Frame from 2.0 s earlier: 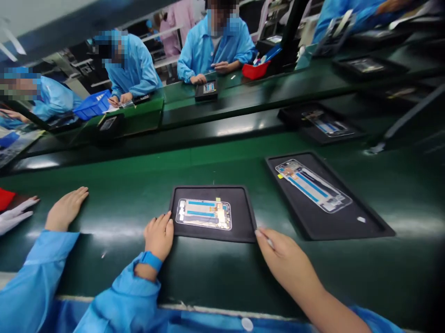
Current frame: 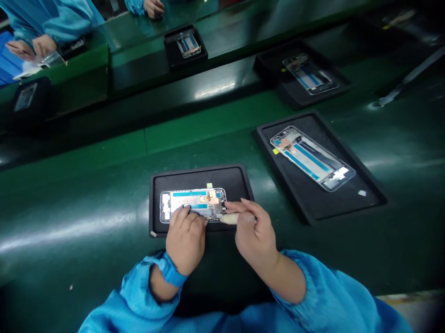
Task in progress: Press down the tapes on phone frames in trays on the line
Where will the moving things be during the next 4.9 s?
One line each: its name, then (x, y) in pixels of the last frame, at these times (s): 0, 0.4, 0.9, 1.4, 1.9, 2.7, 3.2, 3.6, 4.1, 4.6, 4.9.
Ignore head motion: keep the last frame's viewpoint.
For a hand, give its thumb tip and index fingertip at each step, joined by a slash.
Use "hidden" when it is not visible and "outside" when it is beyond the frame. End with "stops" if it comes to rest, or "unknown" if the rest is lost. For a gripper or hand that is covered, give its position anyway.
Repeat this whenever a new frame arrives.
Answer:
right hand: (240, 214)/(238, 200) (235, 214)/(232, 202) stops

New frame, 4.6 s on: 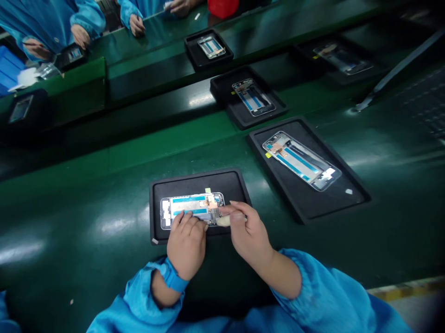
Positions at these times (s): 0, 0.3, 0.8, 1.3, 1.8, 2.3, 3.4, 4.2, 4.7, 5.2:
cream pressing stick: (225, 221) (226, 221) (226, 221) (226, 221) (226, 221) (223, 224) (225, 209) (223, 203) (217, 200) (216, 201)
left hand: (203, 226)/(208, 225) (204, 226)/(208, 225) (204, 226)/(208, 225) (204, 226)/(208, 225) (204, 226)/(207, 225) (203, 226)/(207, 225) (200, 212)/(198, 199) (200, 207)/(202, 201) stops
right hand: (232, 213)/(227, 205) (232, 212)/(229, 203) (233, 211)/(229, 203) (232, 214)/(229, 205) (232, 213)/(229, 204) (224, 217)/(218, 214) (235, 190)/(224, 187) (232, 185)/(223, 184) (223, 189)/(220, 183) (221, 191)/(218, 185)

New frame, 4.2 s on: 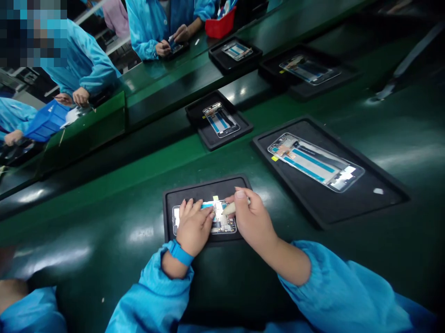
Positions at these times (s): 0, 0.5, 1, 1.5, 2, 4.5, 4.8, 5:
black tray with phone frame: (219, 119) (219, 119) (219, 119) (219, 119) (219, 119) hidden (229, 266) (228, 255)
cream pressing stick: (230, 209) (224, 206) (223, 207) (227, 204) (225, 199) hidden hidden (283, 312)
left hand: (210, 213)/(212, 208) (211, 215)/(214, 210) (212, 215)/(214, 209) (212, 216)/(214, 209) (210, 214)/(213, 208) (144, 240)/(149, 237) (187, 245)/(184, 231) (178, 236)/(177, 222)
right hand: (236, 191)/(230, 190) (228, 195)/(227, 190) (226, 197)/(225, 191) (218, 198)/(214, 195) (227, 182)/(221, 189) unknown

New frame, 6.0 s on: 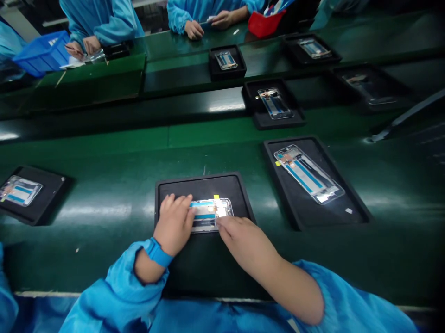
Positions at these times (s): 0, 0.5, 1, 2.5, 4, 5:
cream pressing stick: (245, 244) (246, 246) (241, 226) (232, 226) (237, 229) (238, 226)
left hand: (192, 209)/(192, 197) (216, 229)/(218, 229) stops
right hand: (222, 226)/(214, 225) (229, 212)/(228, 203) (253, 218)/(248, 210) (230, 218)/(224, 226) (247, 221)/(236, 222) (250, 211)/(240, 216)

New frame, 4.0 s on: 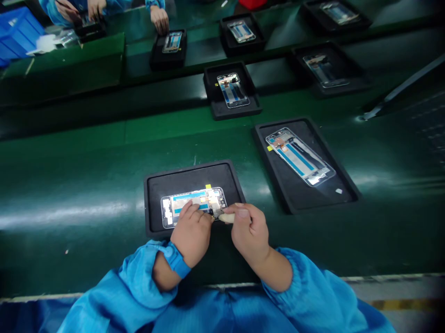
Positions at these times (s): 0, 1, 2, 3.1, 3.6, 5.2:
black tray with phone frame: (194, 198) (194, 198) (194, 198) (194, 198) (194, 198) (60, 190)
cream pressing stick: (228, 218) (228, 216) (229, 210) (218, 195) hidden (229, 138)
left hand: (211, 218)/(212, 219) (210, 217)/(210, 218) (202, 202)/(204, 202) (202, 201)/(205, 198) (198, 205)/(206, 194) (124, 194)/(122, 190)
right hand: (238, 210)/(227, 211) (240, 199)/(230, 205) (239, 196)/(231, 196) (225, 183)/(220, 181) (198, 186)/(196, 194) (220, 131)/(222, 132)

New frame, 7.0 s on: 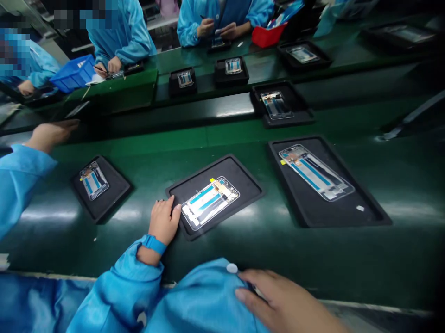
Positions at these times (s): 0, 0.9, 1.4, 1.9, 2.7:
black tray with phone frame: (214, 195) (220, 194) (224, 205) stops
cream pressing stick: (253, 289) (241, 204) (243, 222) hidden hidden
left hand: (177, 206)/(173, 197) (217, 223)/(213, 214) (217, 226)/(214, 216) (220, 221)/(219, 220) (211, 210)/(214, 216)
right hand: (244, 294)/(234, 286) (230, 203)/(228, 204) (234, 222)/(227, 222) (236, 216)/(229, 218) (232, 223)/(226, 218)

